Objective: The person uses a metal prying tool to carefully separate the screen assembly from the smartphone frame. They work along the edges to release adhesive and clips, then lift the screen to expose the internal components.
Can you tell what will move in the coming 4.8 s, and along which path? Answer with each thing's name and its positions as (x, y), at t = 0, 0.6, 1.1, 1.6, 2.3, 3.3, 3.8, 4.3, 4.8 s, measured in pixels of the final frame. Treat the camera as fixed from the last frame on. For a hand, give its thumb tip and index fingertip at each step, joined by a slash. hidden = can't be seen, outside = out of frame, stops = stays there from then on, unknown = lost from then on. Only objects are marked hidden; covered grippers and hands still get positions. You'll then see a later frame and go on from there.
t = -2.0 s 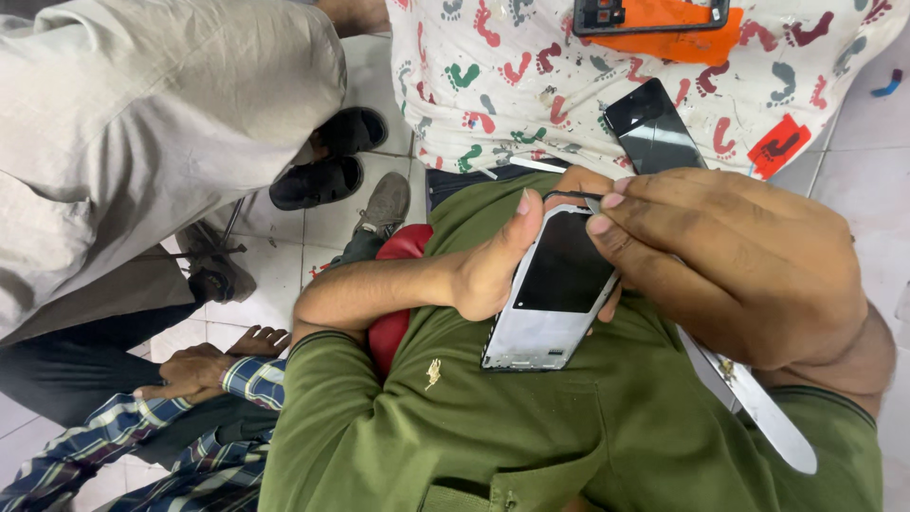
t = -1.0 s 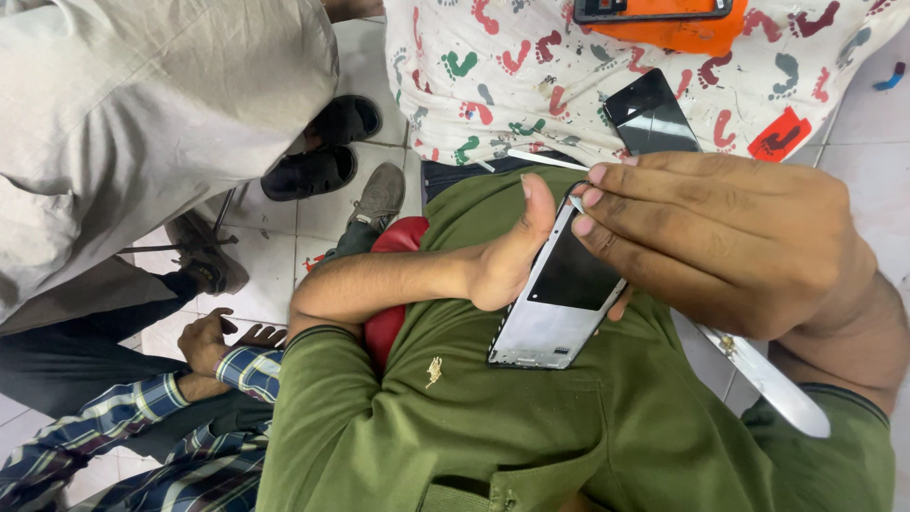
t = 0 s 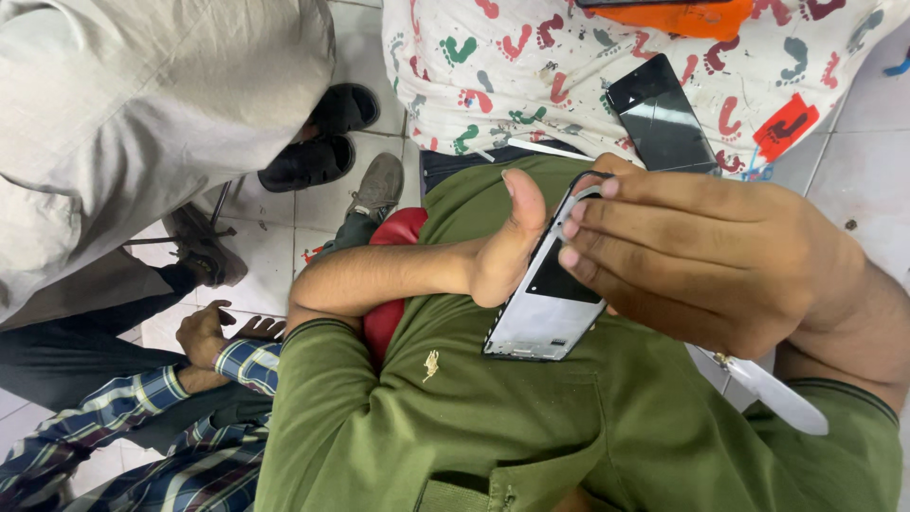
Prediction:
silver and black smartphone frame: (563, 273) (567, 265) (584, 303) (577, 292) (558, 269) (562, 275) (563, 274) (560, 278) (577, 255)
metal scalpel-like prying tool: (704, 348) (677, 409) hidden hidden (707, 256) (715, 255) (711, 258) (708, 262) (679, 304)
left hand: (497, 181)/(632, 239) (488, 160)/(657, 194) (456, 165)/(672, 255) (485, 162)/(680, 215) (531, 176)/(603, 226) (541, 184)/(608, 220) (542, 185)/(605, 232) (544, 188)/(608, 233) (549, 163)/(641, 189)
right hand: (595, 271)/(566, 239) (597, 355)/(577, 333) (743, 329)/(761, 319) (728, 343)/(761, 322) (606, 221)/(624, 211) (604, 228)/(618, 208) (609, 220)/(624, 204) (593, 232)/(607, 212) (577, 291)/(578, 276)

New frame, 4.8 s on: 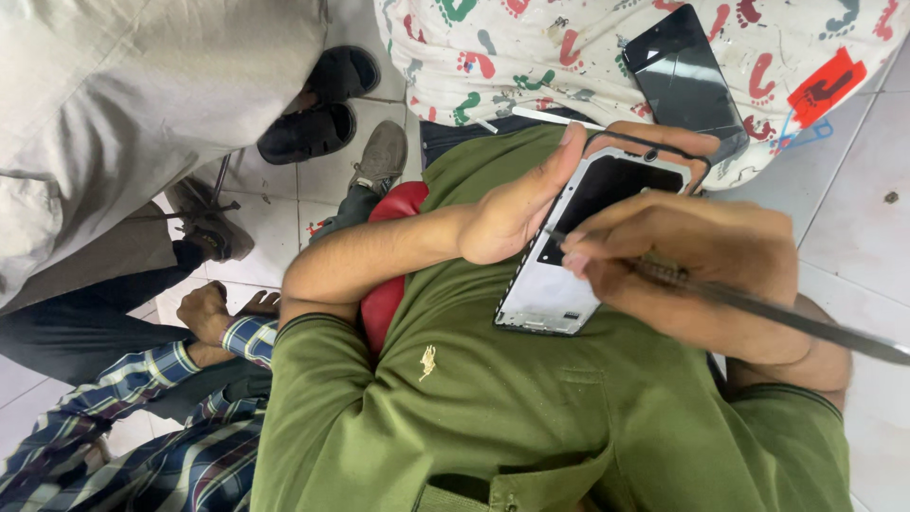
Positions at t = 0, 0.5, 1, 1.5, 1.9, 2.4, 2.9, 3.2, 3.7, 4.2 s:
silver and black smartphone frame: (594, 233) (590, 228) (587, 227) (590, 226) (589, 224) (589, 227) (584, 221) stops
metal scalpel-like prying tool: (711, 293) (680, 303) (681, 278) (702, 279) (691, 287) (649, 322) (667, 285) (670, 283) (629, 319) (622, 328)
left hand: (563, 127)/(674, 154) (563, 118)/(671, 154) (563, 113)/(669, 149) (548, 120)/(667, 143) (555, 115)/(664, 148) (561, 118)/(676, 145) (552, 109)/(661, 137) (567, 102)/(664, 139) stops
right hand: (592, 274)/(594, 258) (571, 292)/(569, 275) (578, 232)/(583, 216) (592, 251)/(587, 234) (579, 261)/(578, 252) (549, 303)/(546, 295) (565, 259)/(561, 248) (564, 247)/(557, 238) (543, 314)/(528, 299) (542, 328)/(533, 316)

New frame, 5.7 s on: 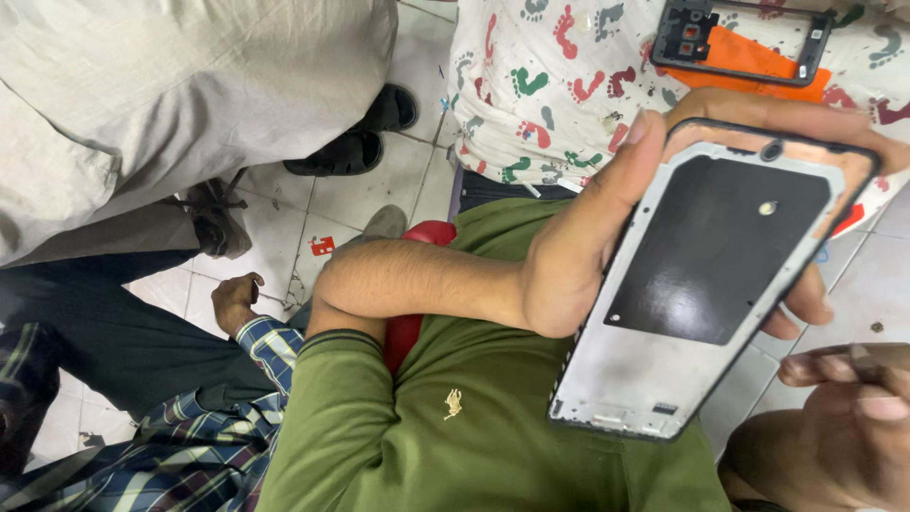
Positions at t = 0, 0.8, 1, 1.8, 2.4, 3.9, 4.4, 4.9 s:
silver and black smartphone frame: (692, 284) (672, 262) (664, 250) (664, 204) (658, 248) (644, 285) stops
metal scalpel-like prying tool: (870, 373) (795, 455) (782, 447) (780, 368) (760, 475) (647, 309) (643, 328) (641, 302)
left hand: (634, 100)/(807, 152) (613, 81)/(794, 105) (598, 81)/(770, 88) (592, 85)/(733, 144) (730, 159)/(763, 238) (737, 244)/(740, 275) (740, 242)/(737, 276) (733, 242)/(719, 279)
right hand: (875, 398)/(862, 367) (727, 446)/(737, 399) (711, 422)/(734, 376) (700, 319)/(724, 298) (717, 397)/(709, 365) (600, 293)/(598, 285) (587, 338)/(576, 332) (596, 286)/(590, 281)

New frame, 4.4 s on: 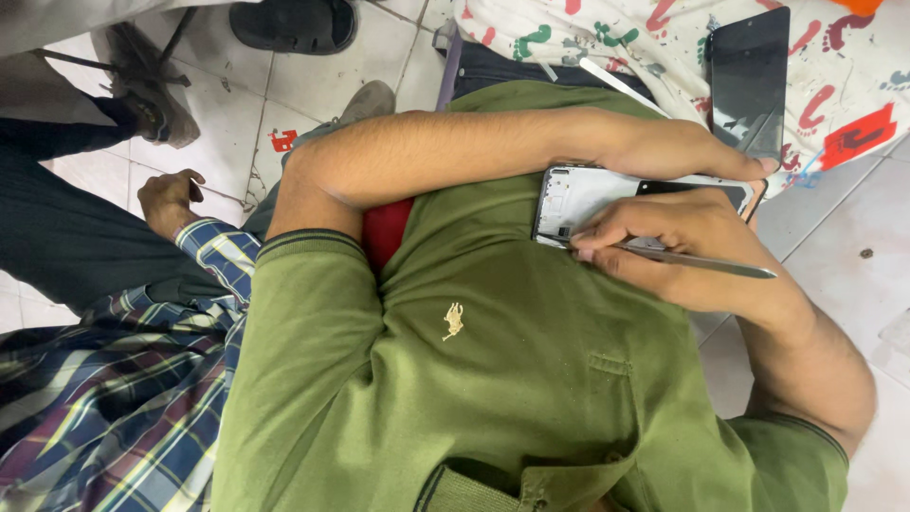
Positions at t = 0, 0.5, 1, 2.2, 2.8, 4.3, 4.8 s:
silver and black smartphone frame: (647, 210) (643, 210) (649, 208) (646, 207) (644, 210) (640, 204) (810, 107)
metal scalpel-like prying tool: (657, 256) (661, 226) (661, 232) (670, 223) (664, 232) (660, 232) outside
left hand: (771, 168)/(748, 211) (760, 169)/(725, 214) (767, 159)/(741, 189) (758, 159)/(722, 200) (753, 164)/(736, 188) (748, 156)/(725, 186) outside
right hand: (590, 265)/(579, 257) (612, 205)/(604, 199) (607, 223)/(597, 216) (611, 213)/(598, 211) (600, 242)/(592, 240) (596, 241)/(588, 237) outside/(909, 282)

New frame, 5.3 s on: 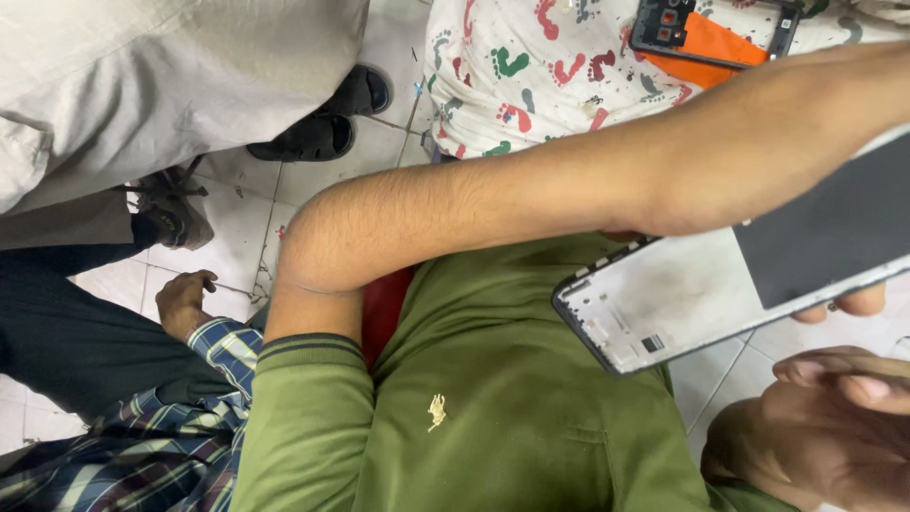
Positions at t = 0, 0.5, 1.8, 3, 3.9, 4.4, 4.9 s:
silver and black smartphone frame: (775, 249) (744, 164) (801, 122) (656, 291) (646, 311) (607, 312) (617, 319)
metal scalpel-like prying tool: (884, 378) (825, 383) (736, 300) (756, 364) (758, 373) (750, 353) (776, 339)
left hand: (855, 118)/(849, 134) (750, 90)/(751, 94) (787, 258)/(832, 189) (628, 191)/(701, 223) (634, 190)/(713, 258) (605, 191)/(677, 237) (599, 188)/(683, 254)
right hand: outside/(864, 379) (864, 432)/(793, 355) (716, 293)/(662, 264) (720, 325)/(744, 307) (710, 309)/(724, 323) (695, 274)/(684, 265) (695, 314)/(674, 272)

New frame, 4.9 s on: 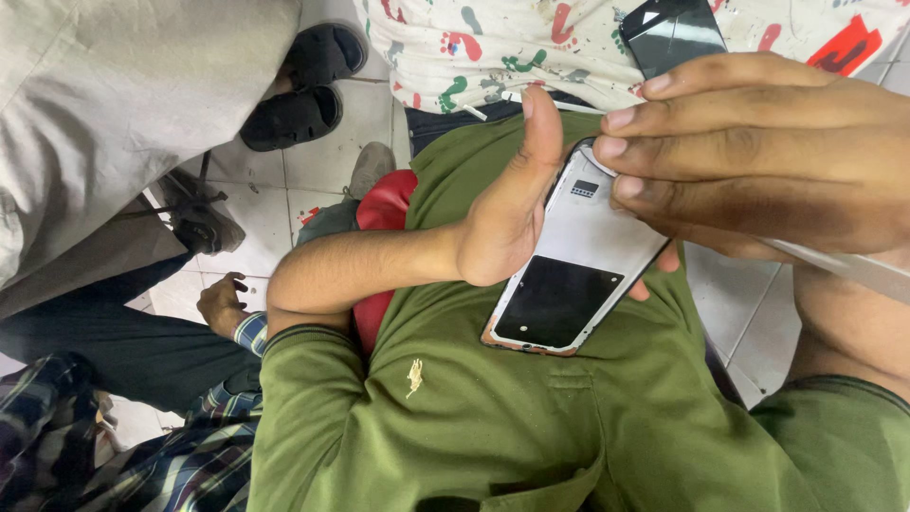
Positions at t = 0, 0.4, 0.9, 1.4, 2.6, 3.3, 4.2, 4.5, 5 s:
silver and black smartphone frame: (580, 247) (581, 246) (581, 244) (582, 243) (586, 234) (590, 229) (588, 218) (581, 224) (578, 219)
metal scalpel-like prying tool: (761, 239) (758, 249) (749, 255) (748, 255) (770, 241) (713, 277) (680, 266) (653, 281) (655, 274)
left hand: (515, 102)/(658, 145) (519, 105)/(666, 140) (525, 106)/(660, 156) (529, 105)/(676, 167) (538, 87)/(669, 128) (541, 70)/(662, 157) (533, 53)/(669, 133) (533, 47)/(675, 129) (533, 52)/(664, 129)
right hand: (664, 225)/(618, 185) (615, 222)/(580, 190) (622, 232)/(591, 181) (658, 217)/(649, 185) (674, 190)/(648, 216) (624, 207)/(604, 220) (582, 211)/(581, 199) (564, 235)/(580, 249) (574, 232)/(593, 244)

